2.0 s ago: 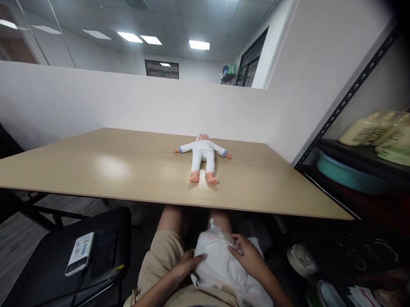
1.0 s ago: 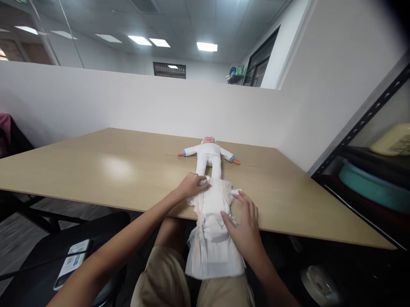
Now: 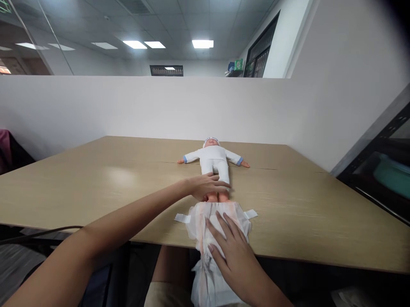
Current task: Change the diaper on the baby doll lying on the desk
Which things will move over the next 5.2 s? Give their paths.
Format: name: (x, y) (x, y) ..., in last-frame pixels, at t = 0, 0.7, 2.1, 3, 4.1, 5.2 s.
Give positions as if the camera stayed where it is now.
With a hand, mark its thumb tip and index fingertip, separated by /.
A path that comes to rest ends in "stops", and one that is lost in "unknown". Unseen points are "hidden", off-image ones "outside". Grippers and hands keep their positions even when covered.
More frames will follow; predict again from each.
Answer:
baby doll in white outfit: (213, 159) (213, 155) (209, 151) (211, 153) (212, 151) (213, 158)
white diaper with orange print: (219, 250) (220, 238) (215, 193) (214, 195) (214, 188) (215, 184)
left hand: (205, 196)/(228, 195) (231, 176)/(237, 169) (224, 150)/(226, 143) (227, 153)/(229, 145) (230, 162)/(230, 154) (196, 198)/(203, 190)
right hand: (212, 245)/(206, 220) (208, 221)/(204, 202) (206, 177)/(203, 169) (204, 177)/(204, 166) (230, 174)/(234, 161) (241, 188)/(231, 187)

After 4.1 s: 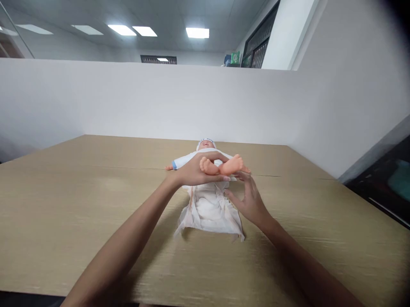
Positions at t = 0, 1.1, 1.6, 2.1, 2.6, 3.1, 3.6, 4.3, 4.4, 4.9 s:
baby doll in white outfit: (208, 160) (208, 167) (209, 167) (208, 169) (208, 169) (208, 169) (208, 169) (210, 172) (210, 175) (210, 184)
white diaper with orange print: (210, 207) (211, 202) (211, 202) (211, 202) (210, 203) (213, 205) (211, 177) (209, 179) (209, 184) (209, 192)
left hand: (231, 181)/(231, 167) (186, 222)/(196, 212) (185, 222)/(197, 212) (183, 220)/(198, 214) (189, 244)/(204, 211) (200, 208)/(203, 204) (203, 169)/(203, 170) (202, 163)/(204, 167) (201, 166)/(203, 170) (193, 176)/(194, 180)
right hand: (229, 190)/(235, 173) (243, 205)/(230, 205) (243, 205)/(230, 204) (238, 237)/(227, 204) (231, 228)/(224, 209) (233, 211)/(229, 208) (225, 172)/(223, 171) (221, 168)/(219, 168) (223, 172)/(220, 171) (232, 182)/(231, 182)

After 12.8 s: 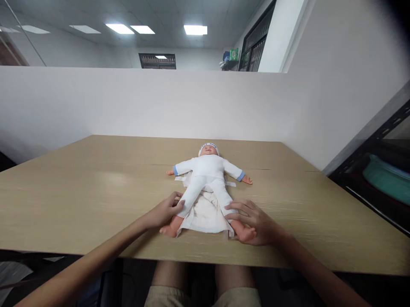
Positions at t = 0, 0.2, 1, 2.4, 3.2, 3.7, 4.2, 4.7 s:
white diaper with orange print: (206, 211) (206, 211) (211, 204) (209, 179) (209, 180) (207, 179) (205, 179) (206, 183)
left hand: (188, 200)/(187, 200) (187, 204)/(187, 197) (202, 206)/(205, 203) (200, 164)/(197, 174) (198, 163)/(200, 173) (193, 162)/(192, 173) (193, 168)/(192, 165) (222, 178)/(220, 172)
right hand: (241, 231)/(228, 219) (238, 250)/(228, 220) (229, 204)/(225, 206) (219, 171)/(218, 167) (230, 165)/(232, 164) (220, 179)/(216, 165) (217, 183)/(214, 166) (228, 182)/(224, 172)

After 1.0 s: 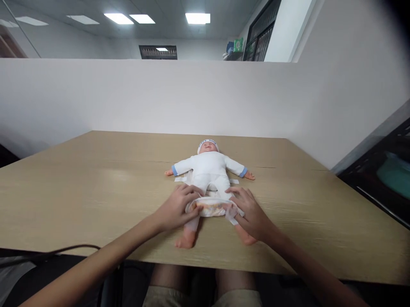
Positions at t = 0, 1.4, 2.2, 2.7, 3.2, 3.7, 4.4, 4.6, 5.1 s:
white diaper with orange print: (211, 205) (210, 177) (210, 178) (208, 177) (205, 178) (207, 182) stops
left hand: (201, 207)/(205, 204) (201, 161)/(197, 172) (198, 161)/(200, 170) (193, 160)/(192, 171) (193, 166)/(192, 163) (224, 177)/(221, 170) (224, 181)/(222, 171) stops
right hand: (230, 205)/(226, 206) (220, 169)/(219, 165) (232, 163)/(234, 162) (222, 178)/(217, 163) (218, 182)/(215, 164) (229, 181)/(226, 170) (227, 183)/(233, 187) (230, 180)/(232, 181) (228, 185)/(234, 190)

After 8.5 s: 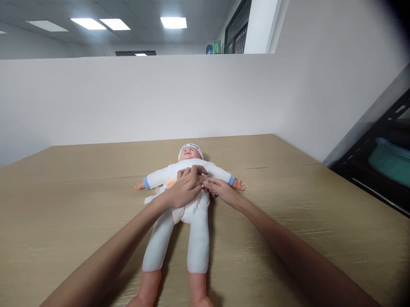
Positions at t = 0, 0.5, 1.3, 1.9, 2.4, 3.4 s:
left hand: (201, 182)/(206, 178) (199, 180)/(206, 176) (154, 186)/(154, 188) (151, 188)/(150, 198) (150, 184)/(151, 195) (157, 186)/(159, 195)
right hand: (203, 183)/(206, 191) (203, 183)/(213, 190) (207, 182)/(215, 191) (203, 184)/(208, 190) (169, 191)/(165, 182) (171, 182)/(166, 183)

